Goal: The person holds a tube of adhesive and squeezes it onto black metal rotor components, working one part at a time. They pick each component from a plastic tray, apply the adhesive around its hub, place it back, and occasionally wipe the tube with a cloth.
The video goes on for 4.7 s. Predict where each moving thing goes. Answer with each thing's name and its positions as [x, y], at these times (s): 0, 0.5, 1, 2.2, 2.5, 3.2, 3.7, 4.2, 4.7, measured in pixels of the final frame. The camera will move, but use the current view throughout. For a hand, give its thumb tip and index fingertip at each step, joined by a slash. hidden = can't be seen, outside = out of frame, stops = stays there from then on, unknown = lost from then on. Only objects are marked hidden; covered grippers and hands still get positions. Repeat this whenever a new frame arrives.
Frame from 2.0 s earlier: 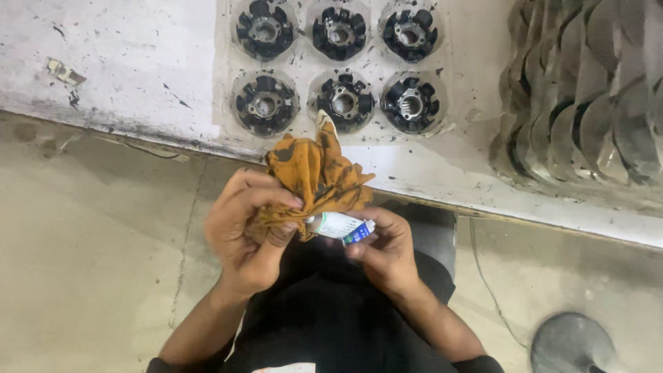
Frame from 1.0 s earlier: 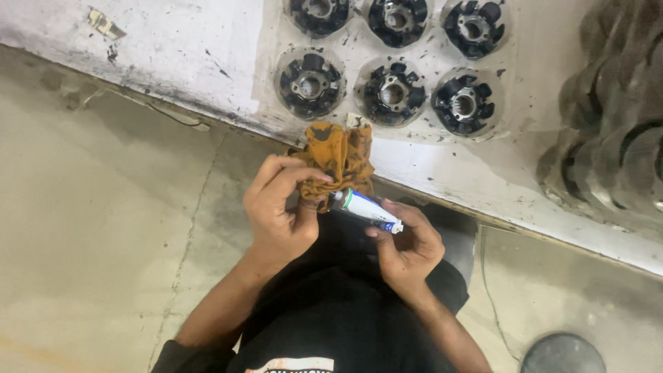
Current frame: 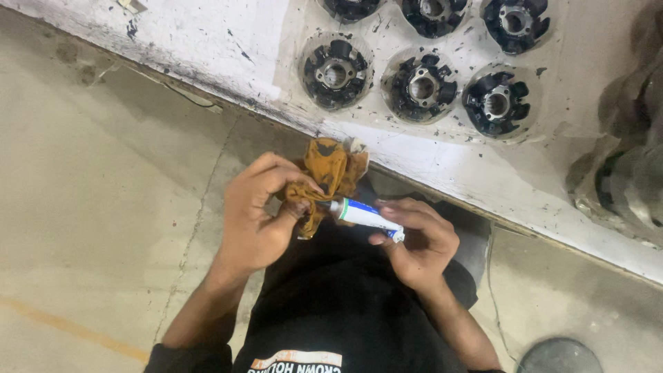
white and blue adhesive tube: [365, 216] [391, 194] [423, 185] [452, 238] [441, 239] [435, 247] [448, 246] [463, 269] [458, 272]
stained orange cloth: [327, 176] [257, 136] outside outside outside outside outside outside hidden
black metal rotor: [335, 74] [335, 74] [335, 74] [358, 138] [367, 162] [371, 166] [374, 166] [397, 180] [397, 206]
left hand: [298, 202]/[311, 189] [210, 118]/[205, 108] [259, 33]/[260, 23] [314, 109]/[372, 85] [321, 124]/[377, 116] [333, 132]/[384, 128] [336, 129]/[387, 125] [377, 199]/[404, 144] [399, 245]/[413, 170]
right hand: [376, 235]/[388, 215] [410, 211]/[401, 186] [444, 202]/[431, 177] [455, 265]/[485, 246] [448, 257]/[473, 247] [438, 260]/[467, 260] [452, 261]/[483, 256] [466, 282]/[496, 275] [461, 281]/[489, 280]

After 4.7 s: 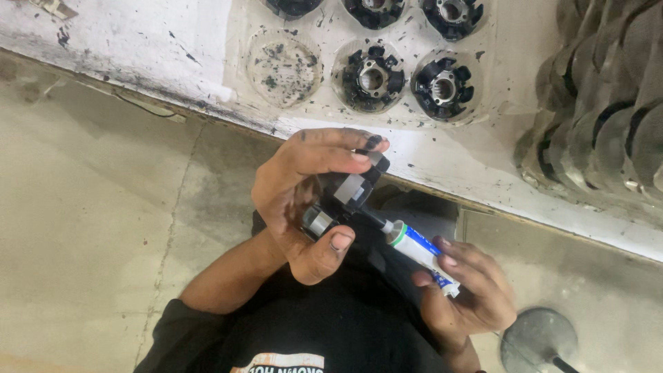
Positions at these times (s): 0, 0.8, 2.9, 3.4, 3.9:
white and blue adhesive tube: [420, 253] [421, 258] [360, 173] [258, 108] [257, 131]
black metal rotor: [344, 192] [344, 187] [288, 73] stops
left hand: [346, 229]/[354, 155] [338, 213]/[353, 151] unknown
right hand: [424, 262]/[448, 257] [427, 262]/[452, 265] [388, 177]/[369, 161] [275, 123]/[279, 104] [270, 149]/[273, 125]

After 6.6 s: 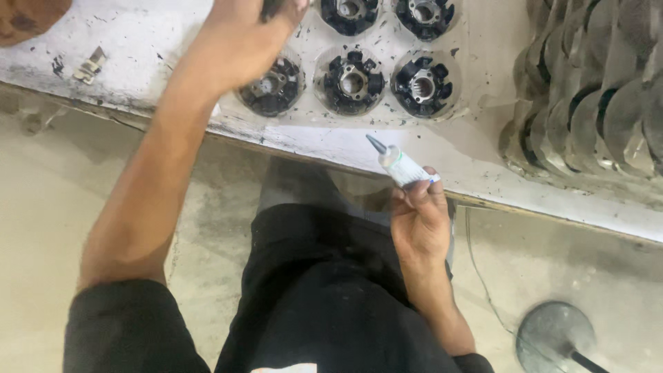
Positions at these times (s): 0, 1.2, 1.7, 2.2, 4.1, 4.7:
white and blue adhesive tube: [404, 168] [414, 251] [414, 253] [420, 253] [439, 202] [443, 210]
black metal rotor: [276, 8] [328, 185] [332, 180] [321, 180] hidden [278, 12]
black metal rotor: [352, 83] [352, 83] [352, 83] [352, 83] [352, 83] [353, 105]
left hand: [295, 21]/[290, 17] [300, 197]/[354, 159] [302, 180]/[350, 153] [277, 171]/[322, 144] [326, 27]/[322, 24] [345, 138]/[336, 120]
right hand: [424, 183]/[427, 172] [442, 259]/[459, 273] [430, 266]/[456, 283] [441, 266]/[467, 282] [465, 212]/[468, 203] [463, 226]/[482, 211]

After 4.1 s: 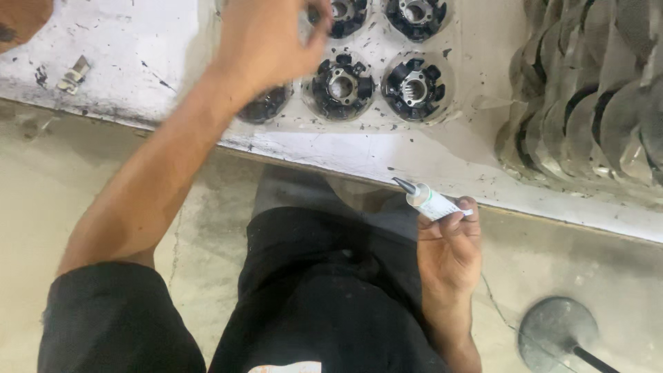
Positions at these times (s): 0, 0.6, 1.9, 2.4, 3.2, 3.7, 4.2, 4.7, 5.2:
white and blue adhesive tube: [433, 204] [436, 212] [414, 258] [414, 261] [420, 256] [419, 258] [452, 249] [479, 217] [458, 218]
black metal rotor: [342, 87] [343, 108] [331, 201] [333, 194] [339, 195] [340, 192] [331, 150] [346, 88] [341, 83]
left hand: [315, 28]/[310, 25] [334, 142]/[325, 124] [321, 211]/[367, 173] [314, 203]/[358, 167] [298, 174]/[344, 152] [301, 169]/[345, 154] [290, 124]/[333, 113] [332, 62]/[345, 47] [361, 25]/[334, 1]
right hand: [460, 215]/[462, 205] [457, 229]/[476, 214] [441, 268]/[461, 292] [430, 269]/[459, 297] [438, 271]/[469, 299] [438, 271]/[465, 298] [472, 267]/[502, 276] [500, 239]/[497, 225] [478, 237]/[476, 219]

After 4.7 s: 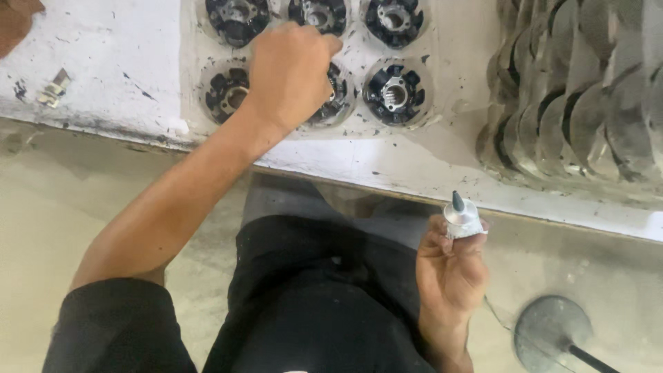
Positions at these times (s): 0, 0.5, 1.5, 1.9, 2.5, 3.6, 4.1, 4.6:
white and blue adhesive tube: [463, 218] [443, 220] [413, 281] [407, 275] [410, 278] [415, 270] [418, 261] [447, 244]
black metal rotor: [318, 13] [324, 10] [318, 217] [315, 216] [314, 198] [326, 192] [327, 180] [303, 3]
left hand: [314, 70]/[327, 56] [341, 35]/[315, 12] [313, 230]/[351, 189] [325, 228]/[355, 190] [315, 211]/[345, 183] [293, 171]/[337, 155] [291, 152]/[338, 138] outside
right hand: [484, 239]/[481, 225] [463, 238]/[461, 220] [428, 300]/[459, 311] [414, 298]/[452, 309] [417, 296]/[457, 310] [427, 283]/[463, 302] [441, 277]/[470, 293] [466, 260]/[472, 247]

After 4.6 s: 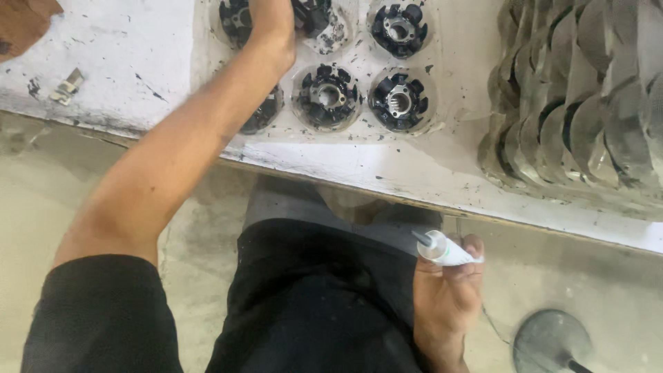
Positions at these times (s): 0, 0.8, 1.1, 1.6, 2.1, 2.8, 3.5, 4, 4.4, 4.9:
white and blue adhesive tube: [445, 250] [456, 243] [470, 242] [442, 243] [421, 246] [419, 295] [412, 288] [416, 288] [419, 290] [433, 290]
black metal rotor: [311, 15] [334, 39] stops
black metal rotor: [398, 102] [398, 102] [415, 122] [359, 170] [297, 133] [336, 193] [362, 220] [357, 212] [352, 204] [358, 208]
left hand: outside [427, 134]/[398, 93] [431, 154]/[411, 124] [348, 213]/[334, 127] [248, 111]/[313, 103] [282, 171]/[343, 162] [321, 220]/[380, 197] [319, 199]/[371, 187] [302, 176]/[350, 162] [311, 183]/[356, 165]
right hand: [464, 265]/[470, 253] [479, 268]/[470, 248] [489, 266]/[481, 245] [464, 266]/[463, 243] [445, 265]/[449, 254] [420, 308]/[456, 317] [420, 301]/[450, 318] [423, 297]/[454, 315] [426, 303]/[460, 319] [441, 298]/[477, 317]

